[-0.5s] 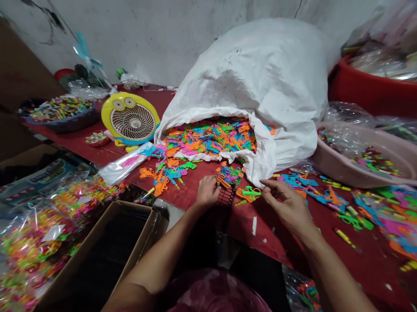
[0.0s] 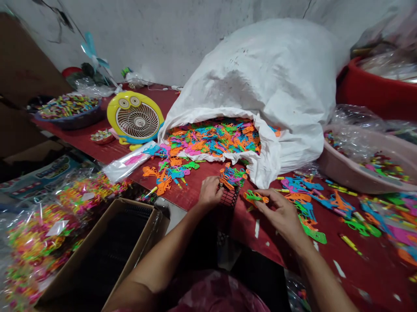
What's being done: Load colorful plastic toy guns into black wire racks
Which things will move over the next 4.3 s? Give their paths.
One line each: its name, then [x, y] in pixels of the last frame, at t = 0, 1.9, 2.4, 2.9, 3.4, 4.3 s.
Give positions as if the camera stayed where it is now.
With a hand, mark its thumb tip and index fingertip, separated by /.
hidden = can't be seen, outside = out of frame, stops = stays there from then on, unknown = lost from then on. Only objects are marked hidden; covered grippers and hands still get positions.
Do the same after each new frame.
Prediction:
black wire rack: [229, 195] [228, 203] [227, 205] [226, 208] stops
green and orange toy guns: [255, 198] [248, 199] [240, 191] [241, 192] [240, 193] [237, 188]
right hand: [256, 200]/[253, 195] [239, 202]/[237, 196] [236, 196]/[239, 204] [238, 196]/[246, 211] [237, 199]/[241, 206] [237, 194]/[243, 202]

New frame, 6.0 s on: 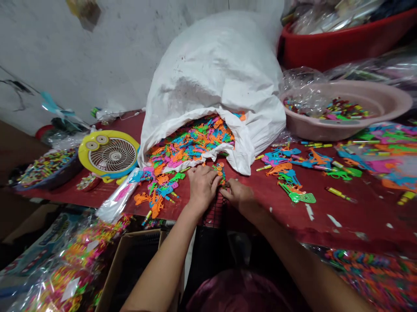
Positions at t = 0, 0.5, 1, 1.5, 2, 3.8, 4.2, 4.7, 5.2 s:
black wire rack: [214, 208] [214, 207] [215, 197] [225, 195] [249, 205] [238, 207] [238, 207] [238, 207] [234, 203]
green and orange toy guns: [221, 176] [217, 179] [214, 181] [219, 178] [228, 180] [227, 178] stops
pink and blue toy guns: hidden hidden hidden hidden hidden [278, 191] [268, 217] [247, 199] [254, 186]
left hand: [221, 176]/[219, 177] [220, 176]/[220, 176] [206, 193]/[200, 187] [218, 199]/[211, 188] [229, 204]/[224, 191] unknown

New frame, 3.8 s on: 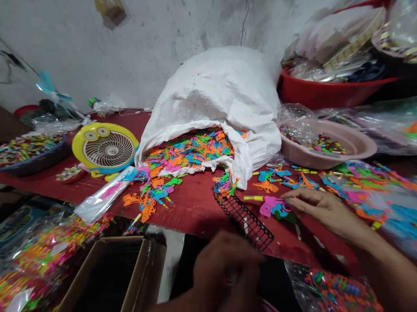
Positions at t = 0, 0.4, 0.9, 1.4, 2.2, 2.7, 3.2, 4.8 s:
black wire rack: [243, 219] [243, 219] [243, 219] [231, 214] [252, 215] [257, 212] [259, 210] [277, 209]
green and orange toy guns: [227, 189] [227, 189] [227, 189] [227, 188] [236, 208] [235, 206] hidden hidden
pink and blue toy guns: [274, 206] [263, 231] [243, 212] [251, 200] [256, 214] [247, 209] [243, 206] hidden
right hand: [286, 199]/[283, 202] [263, 205]/[265, 216] [243, 223]/[240, 224] [243, 210]/[246, 210] [245, 224]/[249, 235] [241, 220]/[246, 230] [242, 220]/[242, 227] unknown

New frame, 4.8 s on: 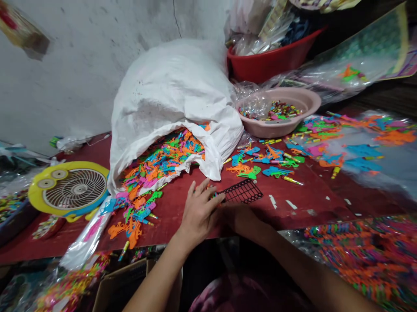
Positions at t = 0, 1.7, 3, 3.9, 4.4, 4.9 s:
black wire rack: [237, 193] [224, 190] stops
blue and orange toy guns: hidden hidden [216, 191] [213, 197] [210, 197] [208, 197]
left hand: [220, 206]/[226, 196] [212, 210]/[211, 185] [205, 216]/[208, 187] [205, 216]/[202, 186] [209, 213]/[216, 192] [210, 213]/[217, 192]

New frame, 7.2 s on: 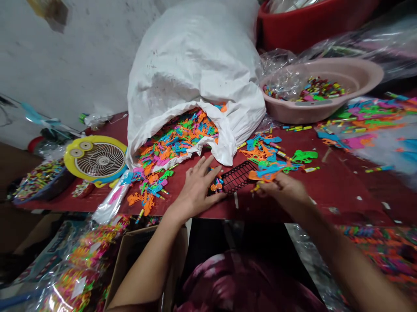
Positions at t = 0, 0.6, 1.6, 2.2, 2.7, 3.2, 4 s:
orange and blue toy guns: [266, 173] [232, 180] [230, 177] [221, 183] hidden hidden [207, 188]
left hand: [226, 194]/[224, 169] [219, 192]/[223, 172] [221, 192]/[223, 171] [224, 193]/[228, 169] [224, 187]/[228, 184] [224, 186]/[227, 184] [224, 199]/[223, 171]
right hand: [262, 181]/[265, 185] [229, 187]/[228, 189] [229, 188]/[233, 194] [224, 191]/[226, 197] unknown

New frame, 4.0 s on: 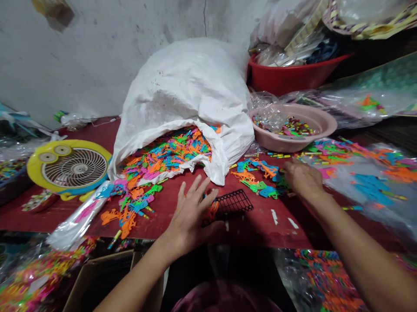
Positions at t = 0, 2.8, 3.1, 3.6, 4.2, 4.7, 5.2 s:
left hand: [217, 221]/[218, 193] [201, 220]/[212, 189] [200, 220]/[209, 187] [200, 219]/[209, 188] [201, 219]/[202, 211] [201, 219]/[203, 210] [197, 221]/[199, 211]

